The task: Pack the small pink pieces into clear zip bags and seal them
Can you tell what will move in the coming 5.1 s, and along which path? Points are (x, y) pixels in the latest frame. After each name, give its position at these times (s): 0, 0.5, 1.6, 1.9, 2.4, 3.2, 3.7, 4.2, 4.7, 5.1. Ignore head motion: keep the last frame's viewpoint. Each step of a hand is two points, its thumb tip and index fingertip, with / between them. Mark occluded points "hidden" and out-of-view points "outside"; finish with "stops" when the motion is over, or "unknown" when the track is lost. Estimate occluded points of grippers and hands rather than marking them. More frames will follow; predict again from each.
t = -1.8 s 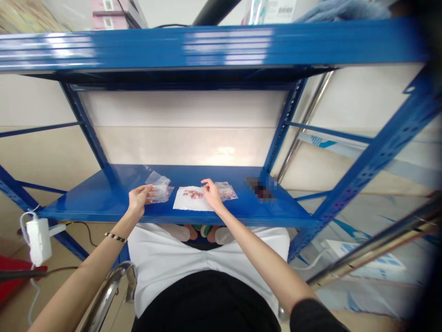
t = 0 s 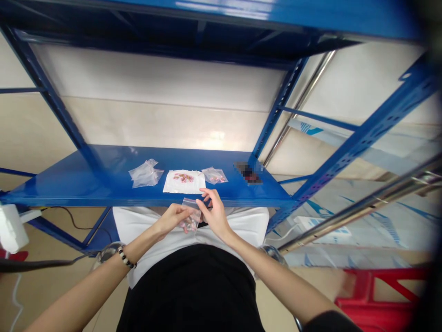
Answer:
small clear zip bag: (192, 212) (197, 206) (197, 203) (198, 208) (197, 213) (191, 199) (195, 193) (194, 195) stops
left hand: (196, 209)/(201, 214) (192, 207)/(192, 207) (189, 206)/(186, 204) (196, 221)/(195, 213) (203, 229)/(201, 226) (195, 209)/(196, 216) (190, 204)/(191, 204) stops
right hand: (200, 200)/(198, 193) (206, 193)/(205, 196) (207, 191)/(208, 192) (205, 195)/(205, 197) (202, 198)/(202, 198) (195, 209)/(198, 189) (202, 199)/(207, 185) (201, 199)/(205, 187) (198, 202)/(200, 192) (199, 202)/(200, 195)

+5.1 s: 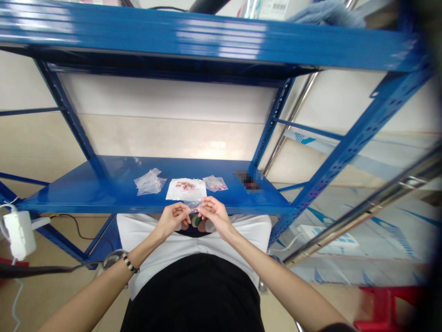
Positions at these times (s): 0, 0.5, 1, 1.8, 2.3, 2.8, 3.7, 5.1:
small clear zip bag: (193, 202) (194, 202) (200, 215) (193, 213) (194, 210) (198, 216) (192, 217) (193, 220)
left hand: (192, 210)/(190, 212) (193, 212)/(194, 212) (198, 226)/(199, 225) (188, 217)/(188, 219) (186, 210)/(188, 204) (197, 217)/(196, 225) (195, 214)/(193, 221) (195, 220)/(193, 227)
right hand: (200, 208)/(201, 201) (199, 209)/(201, 207) (204, 201)/(200, 201) (201, 207)/(197, 201) (201, 208)/(201, 205) (200, 208)/(198, 210) (195, 212)/(194, 214) (194, 216)/(193, 220)

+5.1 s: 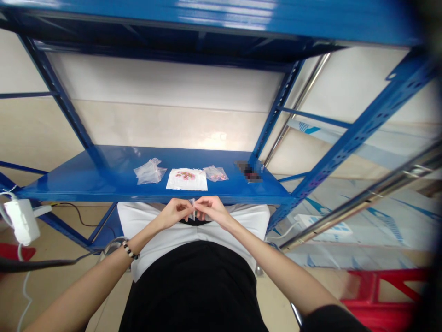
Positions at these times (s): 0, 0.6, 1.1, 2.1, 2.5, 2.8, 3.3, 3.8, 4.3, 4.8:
small clear zip bag: (193, 208) (192, 207) (194, 207) (192, 205) (194, 192) (189, 179) (178, 157) (180, 159) stops
left hand: (196, 209)/(193, 216) (197, 207)/(193, 210) (196, 206)/(194, 211) (196, 216)/(196, 220) (180, 189)/(183, 190) (184, 183)/(184, 186) (176, 158)/(173, 161) (178, 158)/(177, 160) (178, 159)/(178, 163) (179, 160)/(182, 161)
right hand: (195, 205)/(193, 209) (194, 207)/(191, 204) (195, 203)/(194, 205) (198, 212)/(196, 205) (204, 193)/(199, 186) (197, 182)/(190, 166) (200, 170)/(201, 160) (201, 171)/(198, 163) stops

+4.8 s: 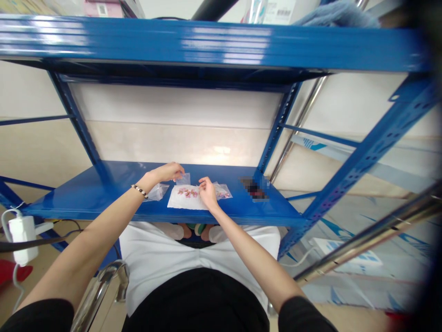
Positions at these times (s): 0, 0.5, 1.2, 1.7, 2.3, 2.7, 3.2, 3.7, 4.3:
small clear zip bag: (183, 180) (183, 178) (173, 170) (152, 184) (149, 187) stops
small clear zip bag: hidden hidden hidden hidden (214, 189) (215, 188) (193, 226) (193, 225) (192, 233)
left hand: (181, 177)/(184, 177) (181, 174)/(181, 176) (168, 166)/(168, 166) (158, 196)/(155, 179) (187, 225)/(195, 207) (189, 224)/(199, 208) (194, 215)/(195, 220) (197, 219)/(195, 221) (196, 228)/(196, 229)
right hand: (203, 189)/(199, 182) (203, 189)/(199, 182) (203, 189)/(199, 182) (212, 183)/(207, 178) (216, 186)/(216, 184) (220, 179)/(219, 180) (201, 216)/(203, 218) (200, 224)/(200, 227) (197, 228)/(196, 234)

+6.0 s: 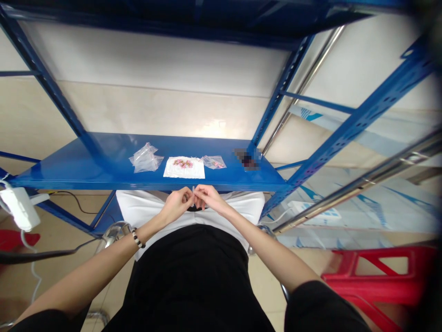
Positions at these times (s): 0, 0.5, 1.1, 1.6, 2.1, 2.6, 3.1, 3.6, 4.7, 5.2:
small clear zip bag: (193, 197) (194, 202) (194, 201) (193, 200) (194, 204) (194, 203) (194, 205) (195, 200) (173, 157) (171, 148)
left hand: (195, 197)/(193, 200) (196, 195)/(194, 199) (196, 195)/(195, 199) (196, 193)/(194, 197) (193, 203)/(194, 204) (191, 205)/(190, 207) (191, 203)/(191, 206) (193, 197)/(190, 202) (167, 162)/(171, 163) (168, 149)/(167, 152)
right hand: (194, 191)/(195, 197) (194, 192)/(195, 195) (194, 190)/(194, 195) (193, 195)/(193, 196) (194, 203)/(195, 207) (197, 204)/(198, 206) (194, 204)/(191, 201) (199, 200)/(194, 194) (203, 169)/(201, 164) (196, 159)/(193, 153)

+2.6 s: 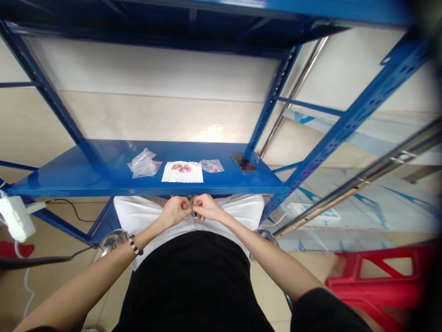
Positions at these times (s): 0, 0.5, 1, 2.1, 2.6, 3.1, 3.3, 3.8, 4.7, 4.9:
small clear zip bag: (192, 207) (192, 209) (193, 204) (170, 161) (169, 153) (165, 155) (168, 156) (173, 156) (174, 153) (170, 147)
left hand: (189, 209)/(188, 211) (190, 208)/(189, 210) (191, 201)/(188, 206) (164, 167)/(168, 167) (166, 154)/(164, 157) (163, 153)/(161, 157) (166, 154)/(165, 158) (172, 153)/(173, 154) (170, 150)/(172, 150) (162, 143)/(164, 141)
right hand: (196, 208)/(196, 211) (193, 208)/(190, 205) (197, 204)/(192, 198) (200, 173)/(198, 168) (194, 164)/(191, 157) stops

